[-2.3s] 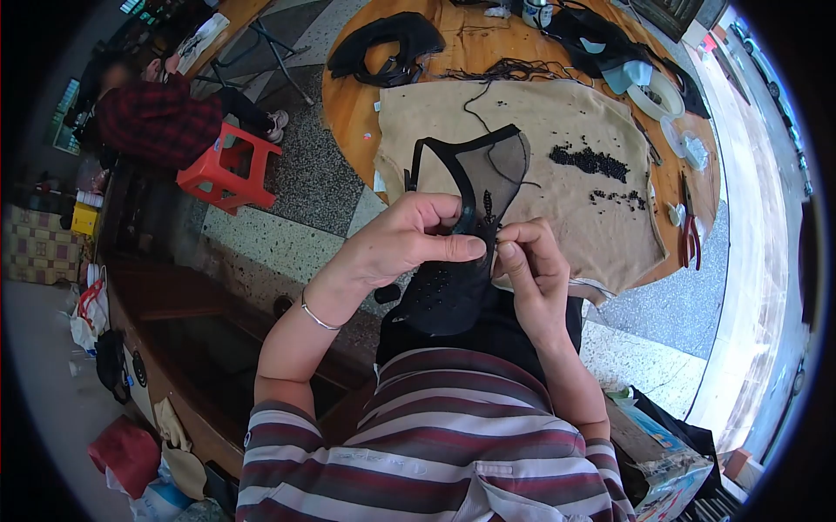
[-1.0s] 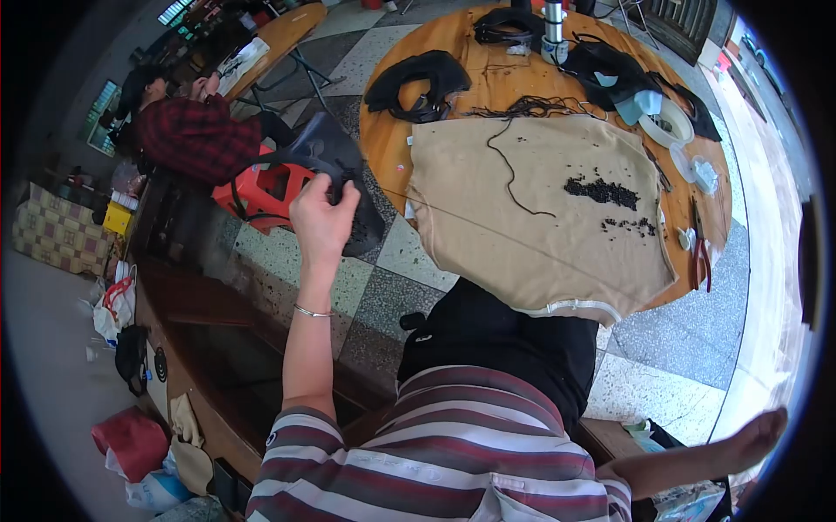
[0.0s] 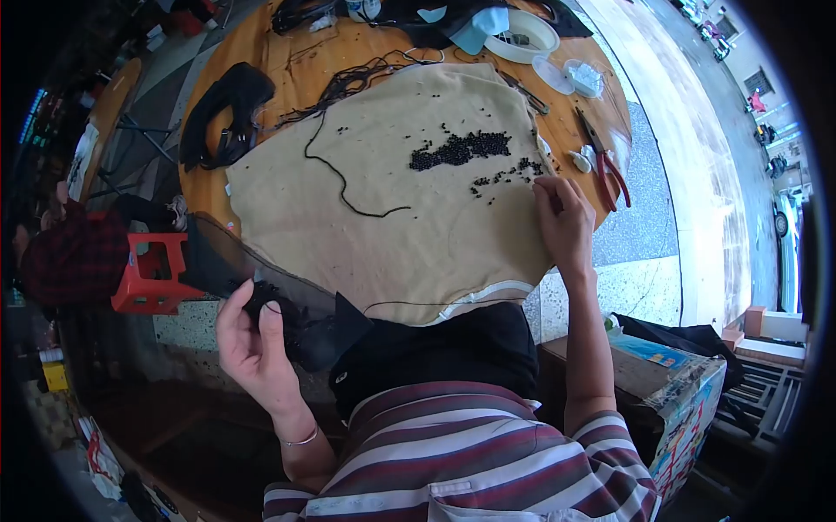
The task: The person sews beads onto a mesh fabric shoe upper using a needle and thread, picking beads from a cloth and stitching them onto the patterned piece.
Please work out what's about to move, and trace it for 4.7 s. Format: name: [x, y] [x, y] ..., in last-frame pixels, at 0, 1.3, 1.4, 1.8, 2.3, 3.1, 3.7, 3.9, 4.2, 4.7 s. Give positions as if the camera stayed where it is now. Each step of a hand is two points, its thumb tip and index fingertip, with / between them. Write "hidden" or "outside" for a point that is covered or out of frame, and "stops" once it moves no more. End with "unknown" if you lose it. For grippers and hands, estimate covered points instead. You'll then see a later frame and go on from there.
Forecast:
black mesh shoe upper: [277, 298] [261, 319] [268, 326] [267, 328] [260, 400] [331, 370] [219, 372] [189, 376] [295, 376] [356, 366]
needle with black thread: [533, 181] [400, 309] [321, 350] [293, 349] hidden hidden [714, 253] [710, 285] hidden hidden
left hand: [271, 308]/[245, 284] [276, 325]/[247, 298] [287, 334]/[250, 299] [296, 350]/[244, 312] [299, 361]/[273, 364] [363, 405]/[259, 313] [200, 386]/[154, 311] [167, 393]/[134, 316] [336, 412]/[260, 331] [387, 403]/[339, 322]
right hand: [542, 190]/[542, 185] [422, 317]/[410, 309] [354, 354]/[339, 347] [318, 357]/[302, 348] [312, 367]/[309, 337] [401, 330]/[358, 290] [715, 265]/[716, 265] [715, 280]/[713, 276] [602, 253]/[595, 229] [410, 374]/[395, 345]

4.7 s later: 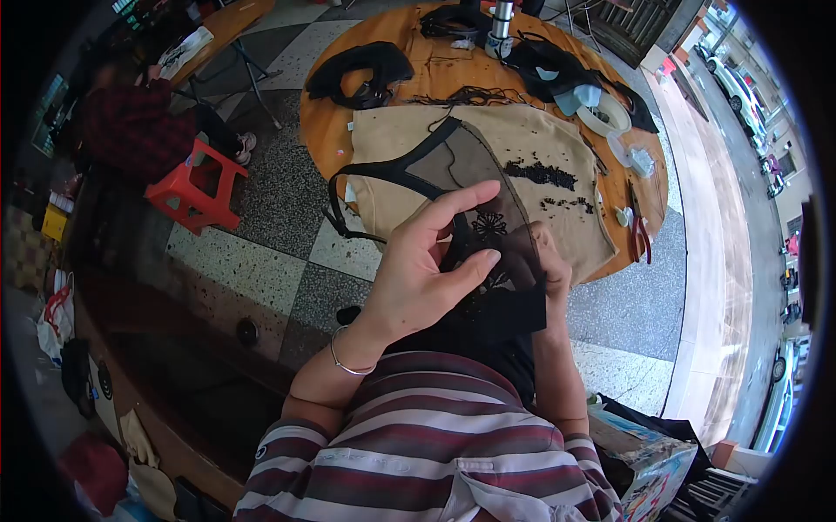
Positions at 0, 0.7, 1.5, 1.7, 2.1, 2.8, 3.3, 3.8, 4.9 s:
black mesh shoe upper: [489, 222] [491, 228] [473, 227] [431, 203] [336, 183] [419, 229] [433, 216] [429, 213] [425, 231]
needle with black thread: hidden hidden [496, 238] [715, 274] [727, 408] [597, 215] [597, 214] [597, 212] hidden
left hand: [496, 260]/[491, 189] [500, 263]/[499, 197] [491, 248]/[495, 194] [447, 214]/[428, 162] [328, 182]/[294, 152] [411, 211]/[390, 169] [431, 208]/[410, 168] [437, 219]/[413, 174] [463, 249]/[475, 208]
right hand: [499, 268]/[497, 242] [500, 266]/[498, 252] [520, 242]/[524, 233] [708, 302]/[710, 275] [722, 413]/[721, 409] [602, 223]/[603, 220] [601, 222]/[601, 219] [602, 221]/[597, 216] [470, 273]/[483, 246]

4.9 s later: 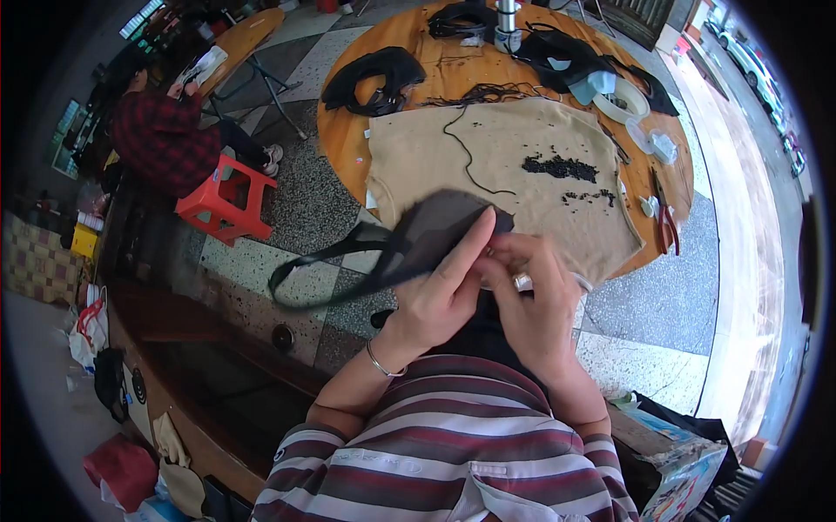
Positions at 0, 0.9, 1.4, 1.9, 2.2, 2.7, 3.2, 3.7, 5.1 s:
black mesh shoe upper: [431, 235] [474, 219] [391, 199] [489, 236] [506, 245] [509, 250] [508, 250] [508, 250] [328, 209]
needle with black thread: hidden [664, 211] [720, 379] [595, 249] hidden hidden hidden hidden [742, 355]
left hand: [473, 251]/[478, 209] [498, 258]/[464, 163] [395, 223]/[358, 139] [502, 272]/[486, 187] [520, 279]/[509, 203] [522, 281]/[514, 208] [520, 280]/[514, 207] [520, 281]/[517, 211] [326, 192]/[306, 160]
right hand: [478, 275]/[489, 248] [668, 240]/[658, 216] [726, 384]/[721, 379] [609, 265]/[603, 253] [526, 280]/[520, 261] [527, 284]/[521, 263] [525, 281]/[517, 264] [528, 276]/[519, 263] [738, 355]/[740, 352]

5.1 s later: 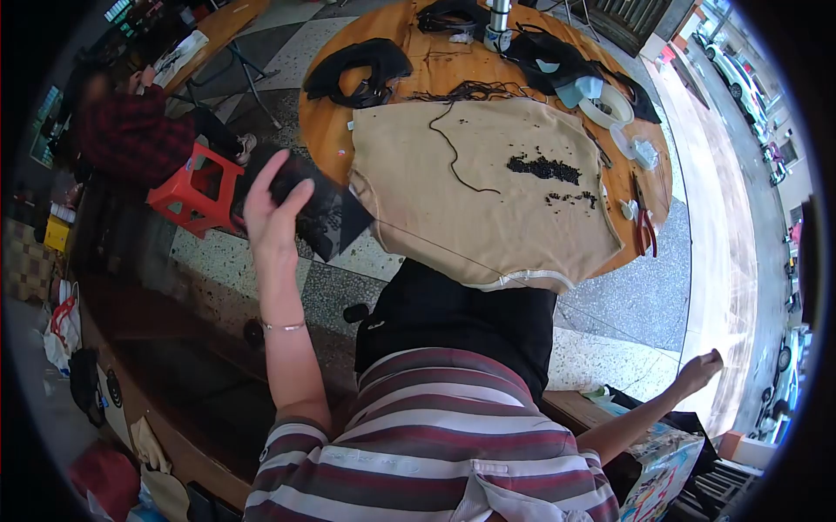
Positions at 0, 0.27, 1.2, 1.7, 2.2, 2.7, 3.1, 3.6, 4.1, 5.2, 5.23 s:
black mesh shoe upper: [313, 202] [383, 158] [386, 171] stops
needle with black thread: [717, 352] [648, 255] [504, 192] [507, 194] [502, 191] [502, 196] [503, 197] [498, 196] stops
strand of black beads: [453, 150] [453, 150] [449, 128] stops
left hand: [313, 185]/[292, 151] [397, 171]/[388, 116] [490, 185]/[492, 179] unknown
right hand: [713, 352]/[715, 350] [652, 270]/[652, 260] [516, 202]/[516, 195] [515, 202]/[515, 194] [514, 198]/[514, 192] [514, 201]/[514, 196] [515, 203]/[514, 197] [510, 200]/[509, 195] stops

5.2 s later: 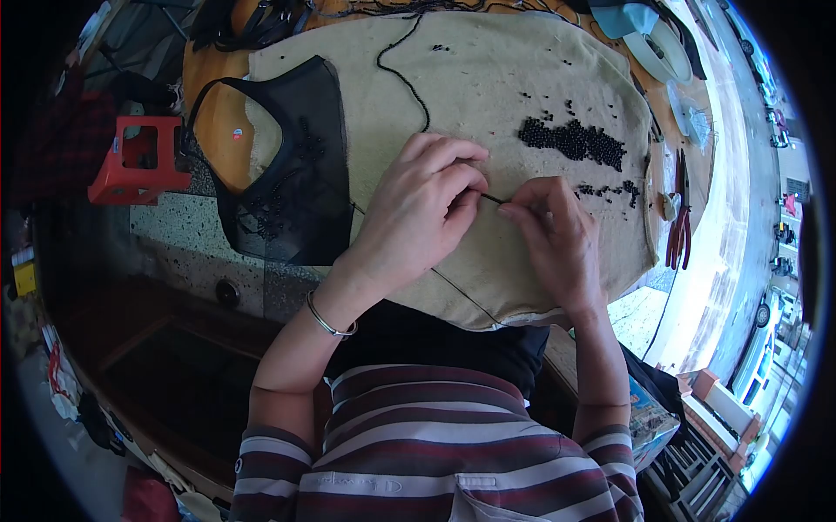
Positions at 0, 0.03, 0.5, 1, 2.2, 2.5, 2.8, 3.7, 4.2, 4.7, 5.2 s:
needle with black thread: [496, 200] [497, 200] [481, 190] [651, 227] [532, 282] [529, 279] [524, 275] [519, 282] [512, 270] [516, 209] [514, 212]
strand of black beads: [406, 82] [407, 82] [406, 82] [425, 108] stops
left hand: [470, 195]/[475, 188] [470, 195]/[475, 188] [469, 192]/[468, 184] [484, 196]/[490, 185] [516, 282]/[525, 278] [507, 279]/[519, 273] [500, 275]/[514, 269] [501, 280]/[512, 283] [498, 271]/[499, 274] [490, 262]/[489, 257] [496, 265]/[493, 262]
right hand: [512, 211]/[527, 202] [512, 211]/[526, 202] [514, 234]/[496, 196] [646, 248]/[651, 228] [536, 294]/[540, 274] [536, 295]/[539, 276] [534, 294]/[535, 275] [524, 292]/[526, 274] [534, 294]/[535, 272] [531, 230]/[531, 216] [529, 238]/[527, 213]

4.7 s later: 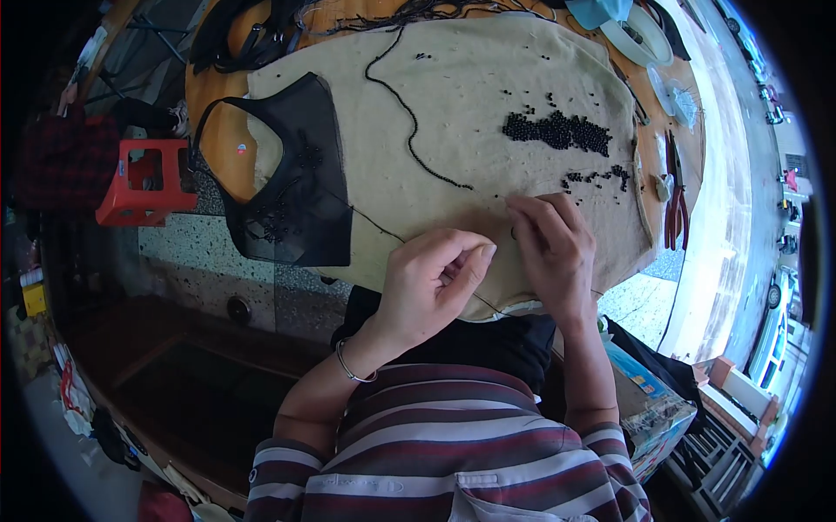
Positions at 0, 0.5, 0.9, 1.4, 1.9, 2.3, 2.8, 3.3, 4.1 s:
needle with black thread: [504, 200] [503, 203] [556, 211] [623, 215] [621, 208] [622, 206] [622, 206] [619, 195] [613, 176]
right hand: [521, 218]/[519, 205] [520, 226]/[515, 202] [567, 235]/[569, 214] [632, 225]/[636, 222] [628, 220]/[632, 218] stops

